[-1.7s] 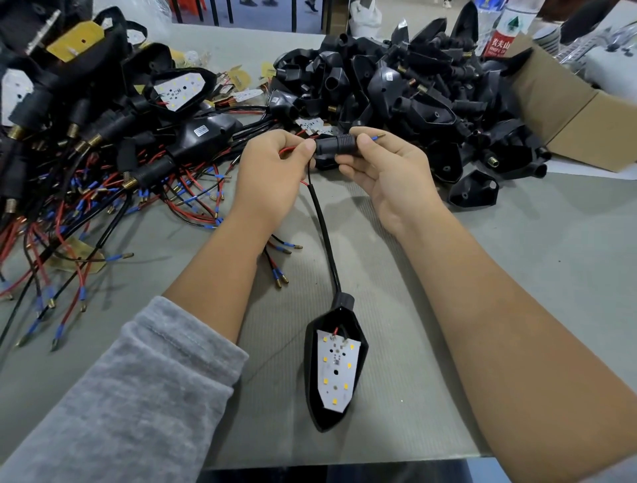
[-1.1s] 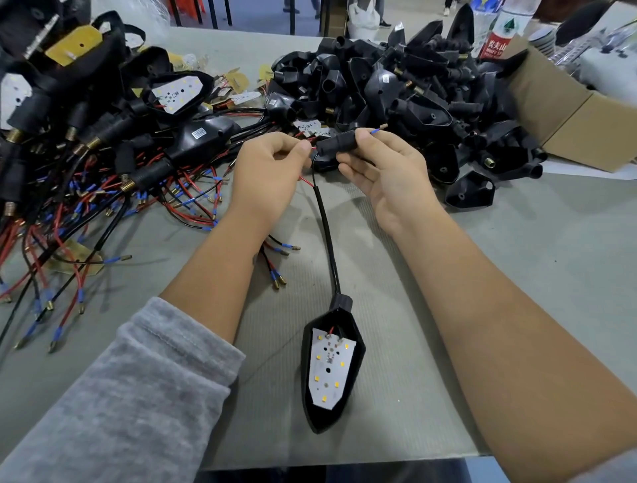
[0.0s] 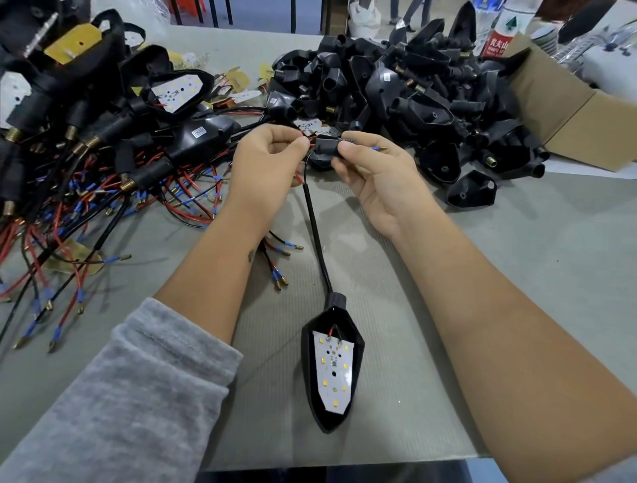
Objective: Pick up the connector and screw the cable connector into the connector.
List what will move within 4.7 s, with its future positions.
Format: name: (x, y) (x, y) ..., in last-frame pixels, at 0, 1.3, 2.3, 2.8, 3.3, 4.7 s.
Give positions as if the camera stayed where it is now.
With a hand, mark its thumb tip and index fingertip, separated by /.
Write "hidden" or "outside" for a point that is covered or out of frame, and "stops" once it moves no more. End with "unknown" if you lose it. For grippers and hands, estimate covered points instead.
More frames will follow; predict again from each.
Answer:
black lamp housing with LED board and cable: (332, 367) (332, 366) (284, 335) (282, 334) (281, 340) (275, 307)
ribbed black connector with brass thread: (327, 146) (343, 143) (357, 144) (353, 154) (352, 158) (368, 163)
left hand: (301, 137)/(306, 136) (329, 162)/(321, 148) (325, 155)/(329, 165) (331, 150)/(341, 158) (333, 158)/(325, 177) (333, 174)/(341, 174)
right hand: (337, 150)/(342, 141) (350, 133)/(342, 138) (384, 122)/(354, 122) (385, 123)/(352, 135) (403, 122)/(371, 138) (422, 121)/(393, 139)

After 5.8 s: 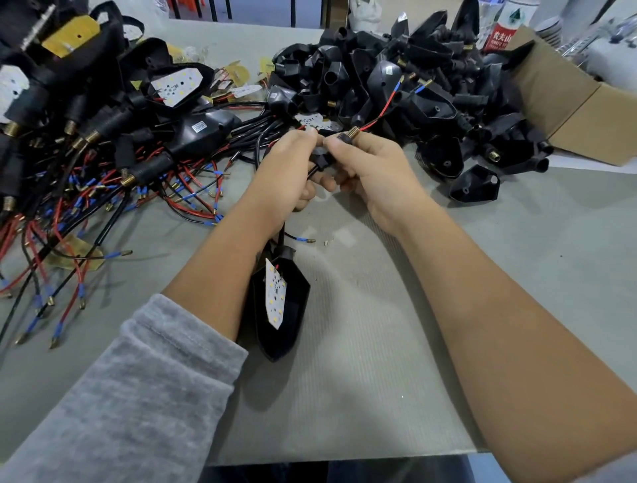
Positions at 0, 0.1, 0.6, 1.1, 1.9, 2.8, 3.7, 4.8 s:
black lamp housing with LED board and cable: (279, 303) (278, 303) (279, 309) (283, 315) (290, 300) (281, 257) (299, 227) (322, 151)
ribbed black connector with brass thread: (331, 148) (332, 149) (342, 147) (351, 156) (353, 171) (347, 157) (346, 167) (376, 125)
left hand: (309, 132)/(330, 145) (318, 131)/(336, 149) (327, 136)/(338, 171) (346, 146)/(349, 188) (359, 187)/(328, 193) (342, 159)/(356, 179) (345, 169)/(350, 189) (314, 140)/(318, 140)
right hand: (331, 142)/(323, 152) (344, 125)/(325, 150) (370, 120)/(351, 130) (379, 120)/(359, 134) (410, 121)/(389, 133) (364, 127)/(360, 135) (419, 120)/(411, 128) (392, 107)/(385, 113)

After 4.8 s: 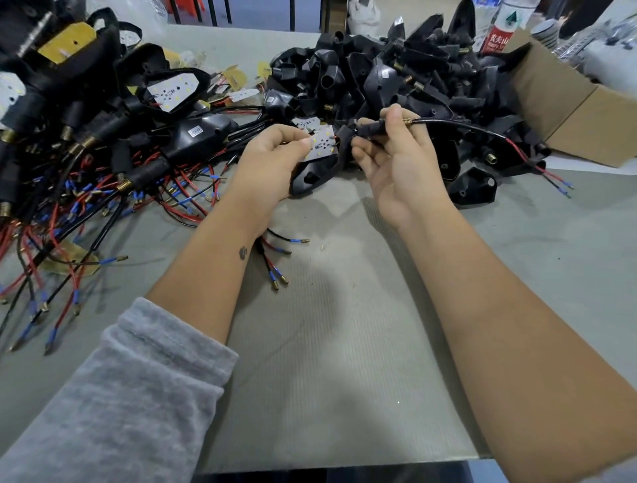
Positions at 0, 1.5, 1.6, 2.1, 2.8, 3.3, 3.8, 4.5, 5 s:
black lamp housing with LED board and cable: (318, 155) (259, 125) (260, 129) (295, 143) (342, 263) (351, 294) (375, 303) (318, 235) (304, 176)
ribbed black connector with brass thread: (372, 128) (333, 130) (335, 132) (359, 127) (343, 188) (333, 218) (349, 224) (357, 177) (362, 161)
left hand: (311, 144)/(314, 144) (251, 121)/(232, 112) (253, 130)/(211, 113) (293, 143)/(295, 122) (353, 245)/(361, 202) (286, 118)/(309, 112) (251, 106)/(268, 117) (315, 139)/(319, 144) (310, 151)/(304, 166)
right hand: (388, 111)/(381, 117) (386, 124)/(373, 125) (386, 124)/(373, 128) (410, 119)/(393, 128) (352, 133)/(343, 158) (316, 157)/(321, 186) (312, 172)/(323, 195) (375, 118)/(368, 144) (415, 125)/(403, 147)

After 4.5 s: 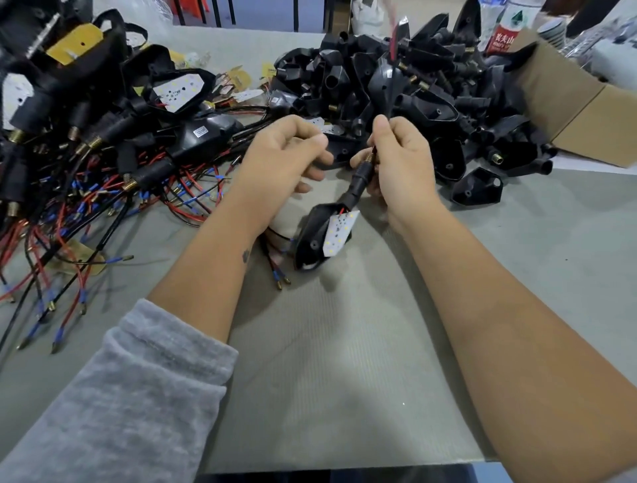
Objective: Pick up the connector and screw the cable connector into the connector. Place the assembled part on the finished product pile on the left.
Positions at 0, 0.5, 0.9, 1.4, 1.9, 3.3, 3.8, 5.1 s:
black lamp housing with LED board and cable: (322, 235) (309, 176) (307, 175) (304, 179) (302, 177) (318, 139) (235, 103) (124, 67)
ribbed black connector with brass thread: (361, 177) (367, 161) (365, 165) (364, 166) (362, 166) (392, 131) (315, 138) (61, 170)
left hand: (320, 139)/(324, 144) (315, 152)/(309, 166) (334, 172)/(319, 186) (318, 178)/(307, 177) (308, 169)/(295, 160) (318, 143)/(320, 116) (233, 104)/(227, 96) (292, 145)/(304, 149)
right hand: (380, 118)/(373, 144) (420, 125)/(408, 148) (415, 125)/(404, 148) (410, 128)/(402, 149) (408, 129)/(401, 149) (339, 148)/(370, 127) (349, 138)/(345, 131) (312, 193)/(312, 191)

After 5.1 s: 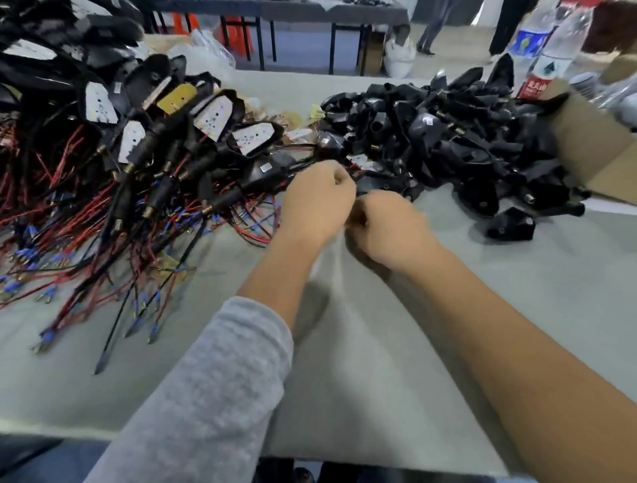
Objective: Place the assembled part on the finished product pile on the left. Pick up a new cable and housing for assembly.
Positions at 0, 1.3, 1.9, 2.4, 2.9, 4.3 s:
black and red cable with LED board: hidden (414, 188) (407, 177) (423, 179) (453, 171) (482, 170)
empty black lamp housing: (378, 186) (378, 186) (378, 186) (378, 198) (378, 208) (388, 225)
left hand: (343, 181)/(352, 184) (387, 202)/(403, 204) (351, 172)/(353, 207) (378, 192)/(384, 200) (352, 191)/(366, 191) (380, 189)/(382, 199)
right hand: (356, 222)/(356, 220) (445, 152)/(424, 165) (443, 154)/(428, 157) (399, 179)/(386, 187) (422, 169)/(409, 173) (404, 179)/(393, 188)

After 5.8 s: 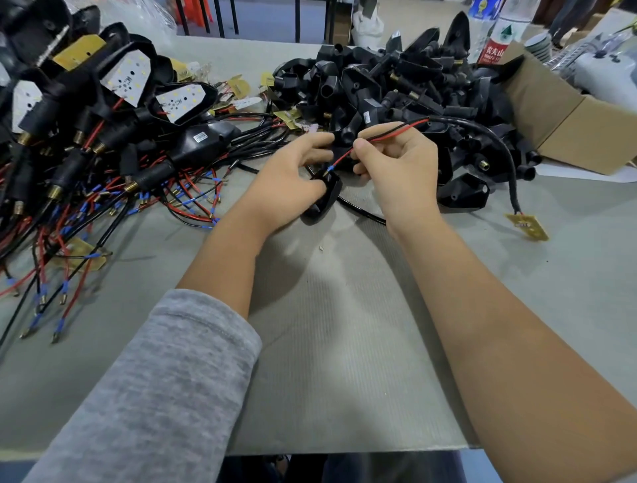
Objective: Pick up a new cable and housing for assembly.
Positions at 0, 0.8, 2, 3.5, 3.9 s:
black and red cable with LED board: (446, 119) (452, 123) (453, 141) (446, 166) (447, 167)
empty black lamp housing: (321, 194) (326, 181) (346, 180) (359, 138) (352, 138)
left hand: (313, 187)/(333, 138) (292, 172)/(304, 164) (335, 164)/(343, 164) (347, 162)/(341, 137) (338, 154)/(335, 136)
right hand: (360, 148)/(359, 141) (367, 128)/(367, 123) (366, 135)/(363, 134) (348, 158)/(348, 152) (374, 133)/(339, 151)

